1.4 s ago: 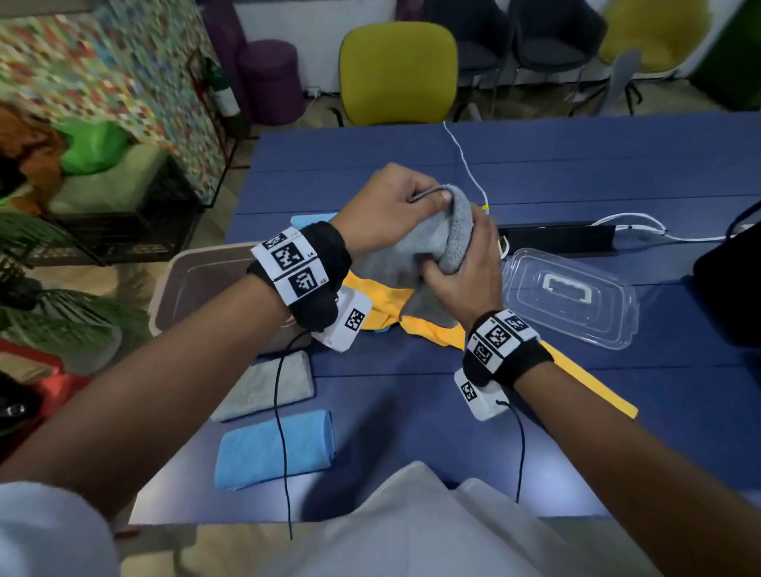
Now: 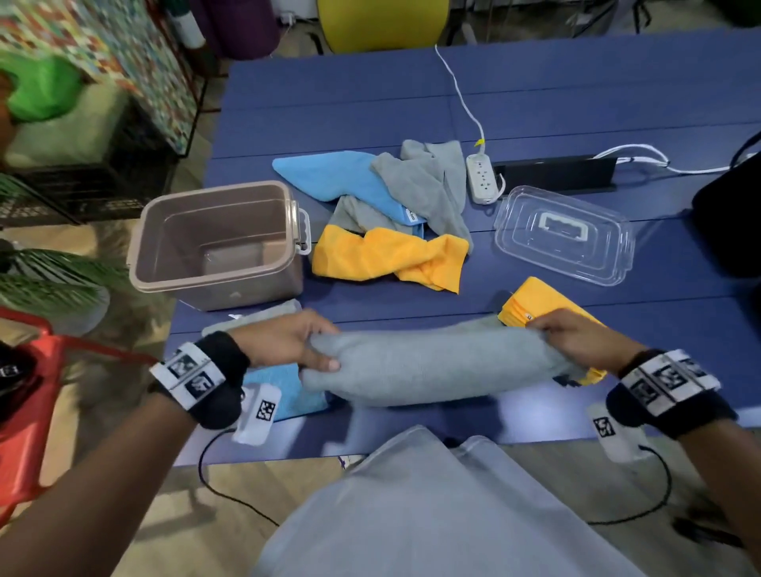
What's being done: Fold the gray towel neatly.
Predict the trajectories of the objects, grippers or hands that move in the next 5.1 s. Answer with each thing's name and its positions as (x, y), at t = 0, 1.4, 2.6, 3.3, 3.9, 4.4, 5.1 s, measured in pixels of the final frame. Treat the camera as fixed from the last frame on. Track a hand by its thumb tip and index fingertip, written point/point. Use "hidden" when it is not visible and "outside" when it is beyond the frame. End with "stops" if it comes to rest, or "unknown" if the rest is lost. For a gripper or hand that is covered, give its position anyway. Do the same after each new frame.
gray towel: (434, 363) (413, 347) (435, 353) (451, 343) (433, 338) (427, 336) (430, 346)
left hand: (342, 371)/(344, 367) (383, 358)/(381, 358) (457, 318)/(442, 321) (449, 296)/(429, 310) (469, 353)/(462, 348) (467, 358)/(462, 354) (353, 343)/(346, 336)
right hand: (542, 341)/(532, 354) (481, 367)/(482, 366) (471, 384)/(483, 337) (505, 346)/(502, 348) (499, 341)/(494, 323) (495, 346)/(487, 340) (522, 350)/(522, 346)

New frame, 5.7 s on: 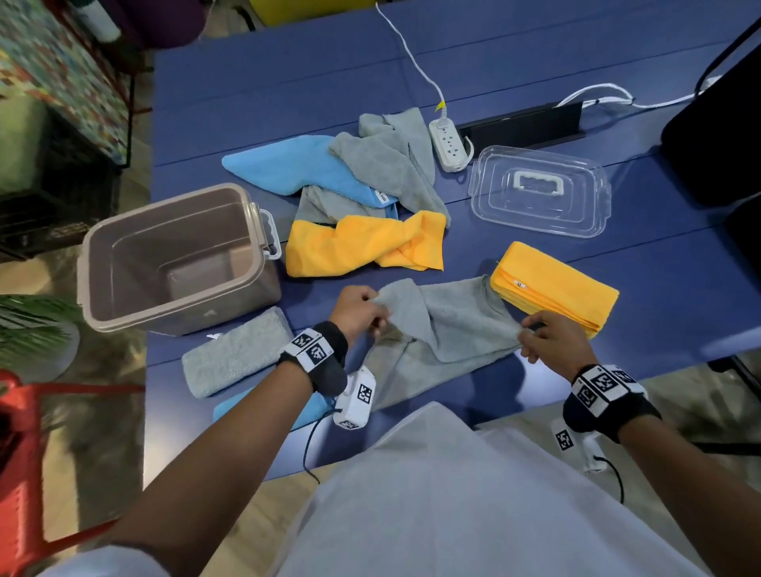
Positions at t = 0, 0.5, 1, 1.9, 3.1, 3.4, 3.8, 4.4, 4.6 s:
gray towel: (440, 333) (441, 341) (443, 342) (436, 341) (435, 343) (430, 343) (411, 299) (371, 234) (383, 256)
left hand: (385, 316)/(377, 309) (354, 367)/(360, 377) (384, 386)/(383, 376) (397, 415)/(385, 411) (396, 420)/(388, 422) (377, 411)/(363, 410) (285, 333)/(288, 314) (253, 254)/(253, 254) (276, 283)/(270, 270)
right hand: (522, 333)/(522, 329) (525, 339)/(525, 337) (512, 347)/(511, 342) (496, 334)/(494, 331) (483, 337)/(480, 332) (492, 332)/(488, 328) (516, 229)/(506, 229) (491, 177)/(495, 162) (498, 161)/(505, 153)

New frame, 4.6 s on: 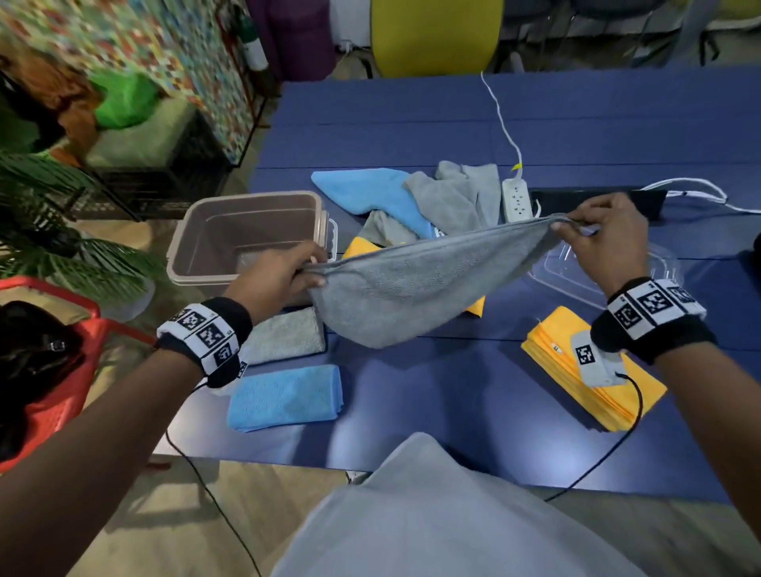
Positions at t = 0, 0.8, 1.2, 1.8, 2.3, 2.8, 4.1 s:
gray towel: (422, 281) (418, 343) (427, 280) (437, 388) (425, 397) (432, 408) (422, 399)
left hand: (322, 278)/(321, 266) (308, 299)/(310, 303) (308, 267)/(307, 265) (322, 458)/(333, 442) (349, 447)/(344, 441) (362, 419)/(362, 421) (358, 427)/(358, 426)
right hand: (554, 221)/(563, 216) (530, 308)/(536, 310) (554, 274)/(555, 269) (555, 450)/(542, 445) (428, 355)/(421, 357) (372, 366)/(369, 372) (339, 364)/(335, 362)

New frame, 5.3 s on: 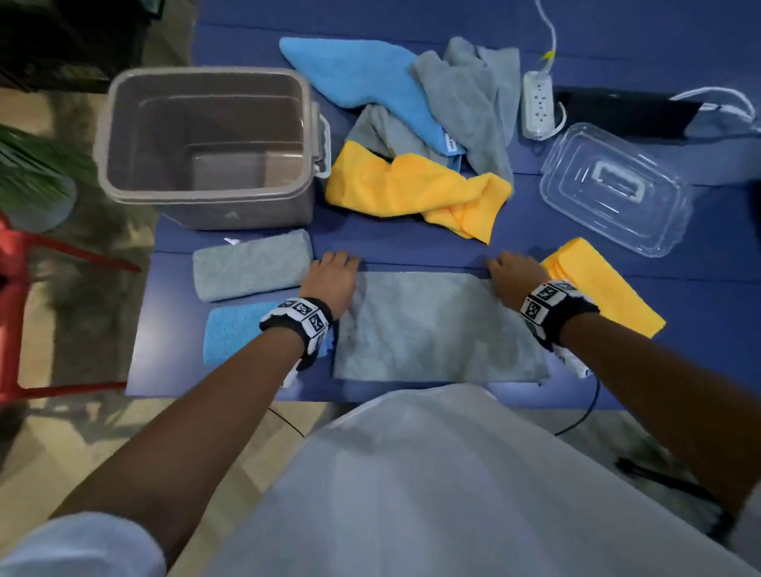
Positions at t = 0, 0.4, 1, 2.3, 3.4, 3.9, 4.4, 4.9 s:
gray towel: (434, 326) (425, 312) (452, 201) (439, 181) (407, 304) (452, 241) (418, 300) (423, 306)
left hand: (347, 283)/(354, 259) (334, 262)/(342, 257) (375, 172)/(365, 179) (364, 175)/(383, 159) (400, 364)/(417, 344) (391, 239)/(403, 224) (355, 332)/(383, 311) (383, 302)/(385, 303)
right hand: (493, 278)/(494, 266) (500, 268)/(505, 262) (562, 166)/(561, 169) (547, 196)/(506, 169) (469, 362)/(447, 327) (529, 233)/(519, 222) (480, 345)/(461, 323) (470, 299)/(472, 296)

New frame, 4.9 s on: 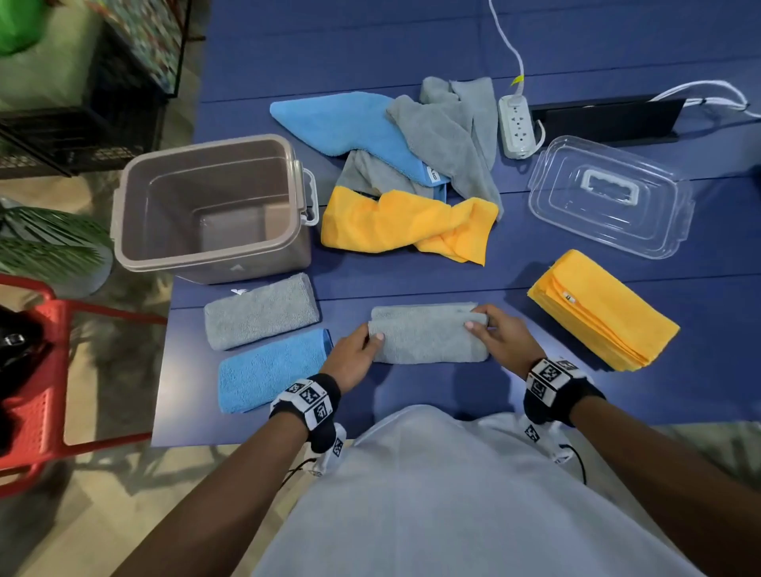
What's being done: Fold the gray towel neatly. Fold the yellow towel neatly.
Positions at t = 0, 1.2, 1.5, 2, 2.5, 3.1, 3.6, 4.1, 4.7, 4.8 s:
gray towel: (428, 333) (429, 362) (377, 344) (229, 317) (238, 308) (255, 313) stops
yellow towel: (408, 224) (408, 224) (408, 224) (408, 224) (408, 224) (413, 224) (446, 262) (449, 288) (466, 298) (487, 298)
left hand: (382, 335)/(385, 336) (409, 348)/(408, 327) (369, 340)/(372, 319) (221, 294)/(219, 301) (256, 321)/(251, 299) (397, 229)/(392, 207) (438, 249)/(432, 259) (466, 193)/(469, 172) (402, 199)/(390, 201) (433, 202)/(428, 188)
right hand: (468, 324)/(470, 320) (446, 362)/(449, 333) (418, 348)/(419, 329) (274, 281)/(271, 277) (287, 280)/(292, 268) (479, 267)/(477, 260) (475, 227)/(480, 240) (450, 249)/(438, 243) (461, 243)/(460, 240) (451, 239)/(450, 238)

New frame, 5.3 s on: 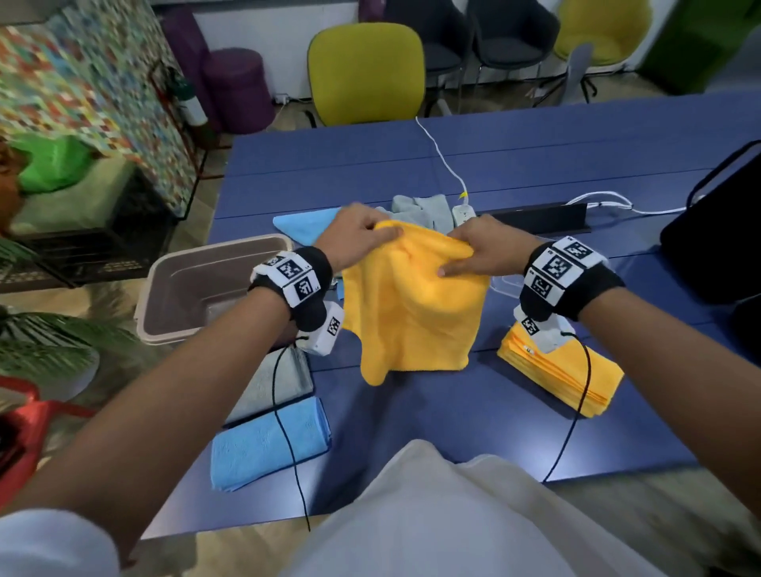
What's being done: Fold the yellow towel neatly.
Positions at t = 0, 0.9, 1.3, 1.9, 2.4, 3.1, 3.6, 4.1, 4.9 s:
yellow towel: (413, 297) (419, 398) (420, 388) (417, 379) (414, 372) (417, 278) (415, 257) (394, 300) (388, 296)
left hand: (400, 233)/(375, 248) (355, 470)/(323, 467) (330, 376)/(333, 375) (335, 339)/(341, 341) (337, 327)/(340, 330) (314, 262)/(298, 283) (369, 243)/(362, 249) (401, 257)/(397, 257) (346, 295)/(355, 255)
right hand: (438, 270)/(457, 266) (497, 474)/(523, 467) (504, 384)/(497, 379) (483, 331)/(483, 335) (484, 331)/(482, 332) (528, 242)/(526, 230) (461, 241)/(463, 235) (402, 259)/(401, 252) (430, 276)/(439, 270)

